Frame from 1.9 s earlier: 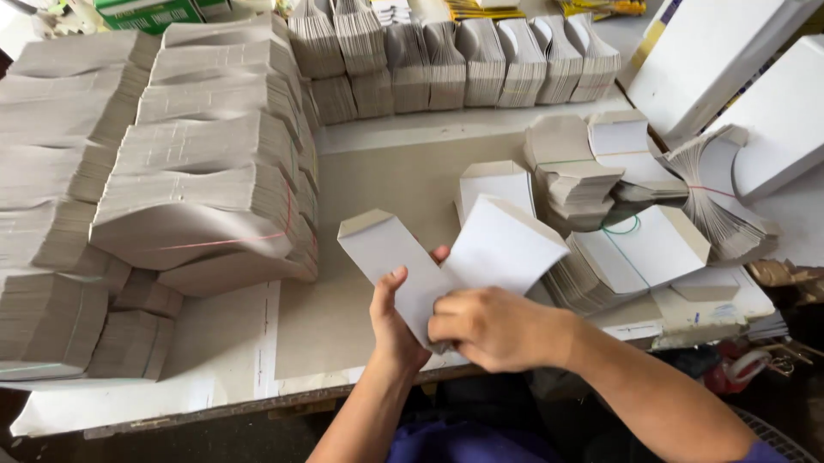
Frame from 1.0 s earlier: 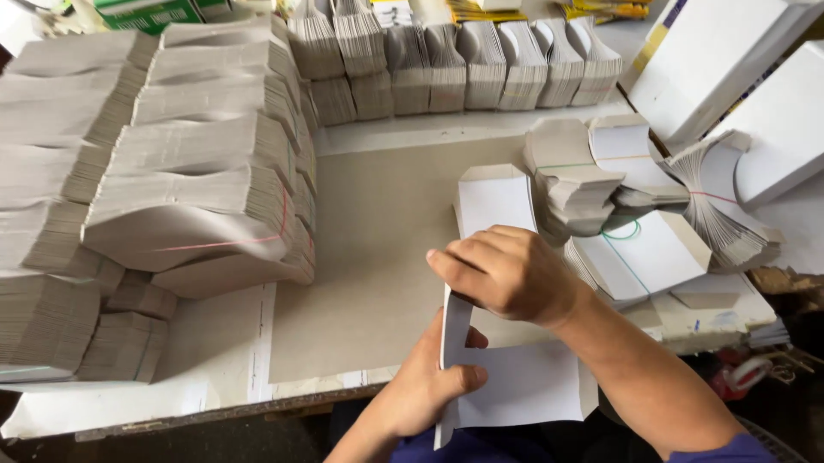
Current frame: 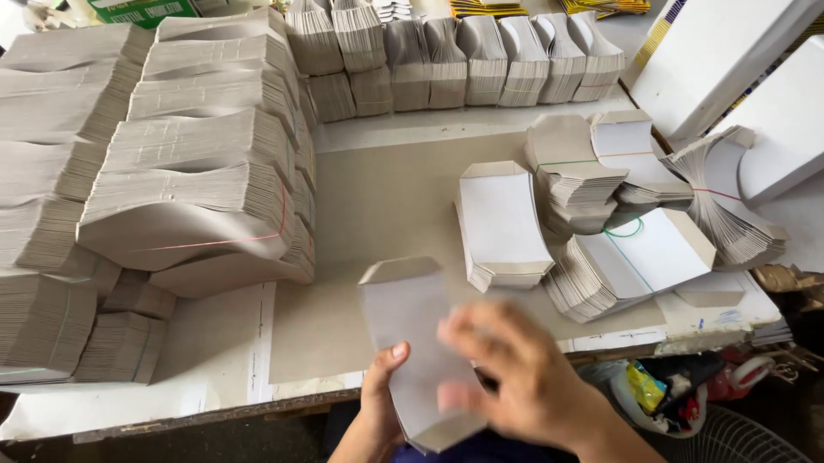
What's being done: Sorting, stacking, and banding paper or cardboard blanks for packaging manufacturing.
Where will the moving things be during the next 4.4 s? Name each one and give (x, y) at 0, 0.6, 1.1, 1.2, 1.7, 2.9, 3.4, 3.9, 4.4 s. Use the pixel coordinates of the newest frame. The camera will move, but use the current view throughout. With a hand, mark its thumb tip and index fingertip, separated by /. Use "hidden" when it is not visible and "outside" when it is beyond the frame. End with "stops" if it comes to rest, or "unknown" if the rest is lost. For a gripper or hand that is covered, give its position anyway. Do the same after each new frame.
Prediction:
bunch of folded cardboard blanks: (420, 354) (407, 350) (458, 388) (452, 388) (420, 377) (430, 377) (439, 365) (435, 377) (441, 369)
white cardboard blank with flaps: hidden hidden (500, 223) (500, 223) (505, 238) hidden hidden hidden hidden
white cardboard blank with flaps: hidden hidden hidden hidden hidden hidden (501, 213) (517, 221) hidden
left hand: (402, 350)/(454, 336) (363, 347)/(419, 318) (450, 419)/(479, 383) (451, 421)/(479, 378) (419, 387)/(449, 339) (422, 386)/(455, 346) (425, 363)/(475, 339) (435, 384)/(458, 339) (424, 367)/(474, 337)
right hand: (444, 385)/(449, 324) (461, 443)/(455, 433) (481, 333)/(474, 306) (480, 317)/(469, 291) (509, 308)/(509, 276) (529, 291)/(518, 266) (478, 382)/(470, 361) (526, 299)/(517, 276) (484, 391)/(483, 370)

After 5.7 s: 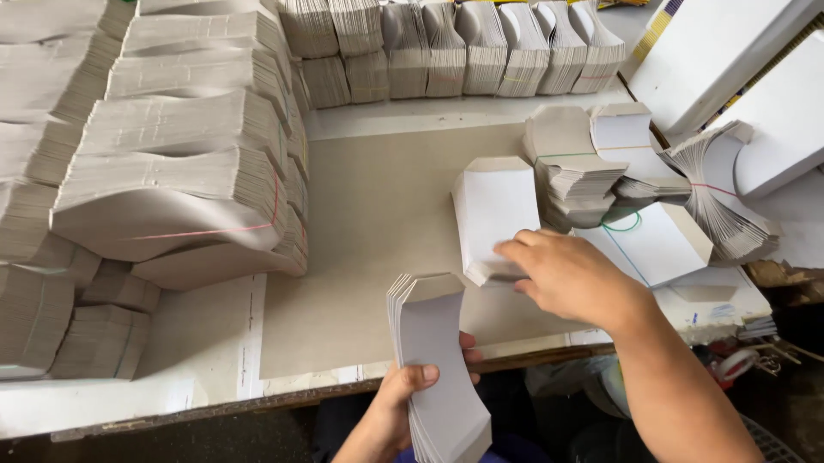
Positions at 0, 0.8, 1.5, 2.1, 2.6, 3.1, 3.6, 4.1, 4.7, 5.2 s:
bunch of folded cardboard blanks: (435, 368) (445, 378) (449, 374) (426, 358) (438, 380) (415, 348) (435, 367) (452, 372) (425, 356) (447, 379)
white cardboard blank with flaps: hidden hidden (491, 212) (470, 237) hidden hidden hidden hidden hidden hidden
white cardboard blank with flaps: hidden hidden hidden hidden hidden hidden hidden (504, 228) (464, 244) hidden
left hand: (434, 378)/(465, 341) (434, 385)/(476, 348) (424, 365)/(475, 344) (413, 354)/(455, 325) (430, 382)/(463, 346) (402, 347)/(452, 327) (422, 364)/(461, 342) (430, 366)/(476, 349) (421, 361)/(450, 328) (443, 388)/(472, 340)
right hand: (508, 294)/(494, 258) (497, 303)/(496, 273) (477, 326)/(478, 308) (516, 347)/(509, 333) (492, 305)/(484, 268) (497, 411)/(481, 392) (505, 304)/(492, 266) (486, 383)/(482, 357) (502, 339)/(503, 321) (495, 306)/(494, 266)

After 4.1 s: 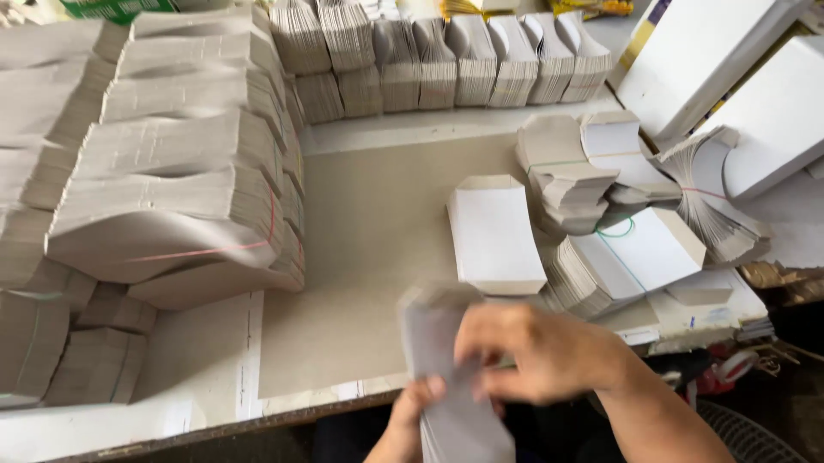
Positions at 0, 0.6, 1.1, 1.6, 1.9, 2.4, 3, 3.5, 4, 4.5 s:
bunch of folded cardboard blanks: (451, 379) (423, 364) (446, 386) (430, 372) (426, 372) (449, 382) (467, 393) (438, 373) (463, 385) (458, 391)
white cardboard blank with flaps: (497, 234) (458, 251) hidden hidden hidden hidden hidden hidden hidden hidden
white cardboard blank with flaps: hidden hidden hidden hidden hidden hidden (486, 228) (502, 233) hidden hidden
left hand: (428, 373)/(474, 355) (419, 369)/(448, 335) (442, 395)/(469, 346) (423, 378)/(453, 334) (412, 371)/(462, 343) (439, 391)/(467, 347) (440, 398)/(482, 357) (421, 379)/(454, 336) (451, 414)/(488, 365) (457, 402)/(474, 356)
right hand: (485, 388)/(479, 363) (499, 345)/(499, 326) (491, 312)/(489, 272) (508, 342)/(501, 325) outside/(493, 438) (510, 298)/(499, 270) (493, 355)/(501, 346) (518, 317)/(502, 296) (488, 289)/(500, 292) (478, 313)/(444, 283)

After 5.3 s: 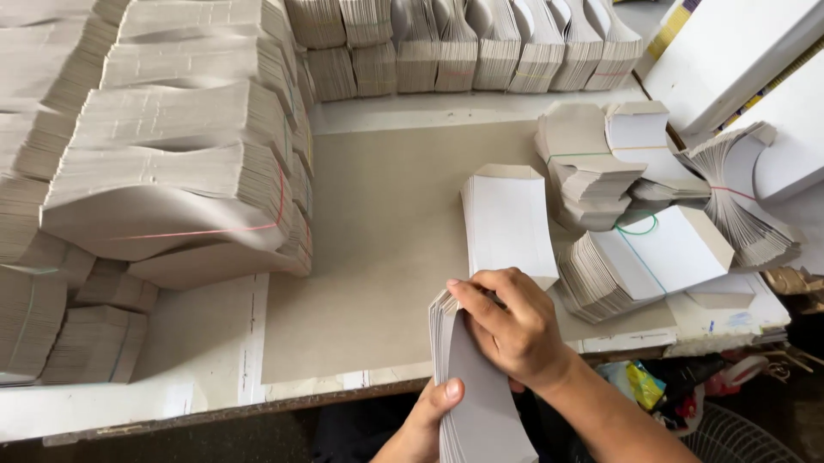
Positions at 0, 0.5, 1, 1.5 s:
bunch of folded cardboard blanks: (474, 383) (446, 365) (475, 381) (445, 364)
white cardboard blank with flaps: (510, 225) (531, 219) hidden hidden
white cardboard blank with flaps: hidden hidden (510, 222) (540, 210)
left hand: (452, 377)/(501, 366) (423, 368)/(477, 336) (448, 377)/(497, 357) (423, 362)/(478, 337)
right hand: (468, 297)/(453, 276) (529, 302)/(515, 275) (492, 349)/(498, 335) (523, 305)/(513, 279)

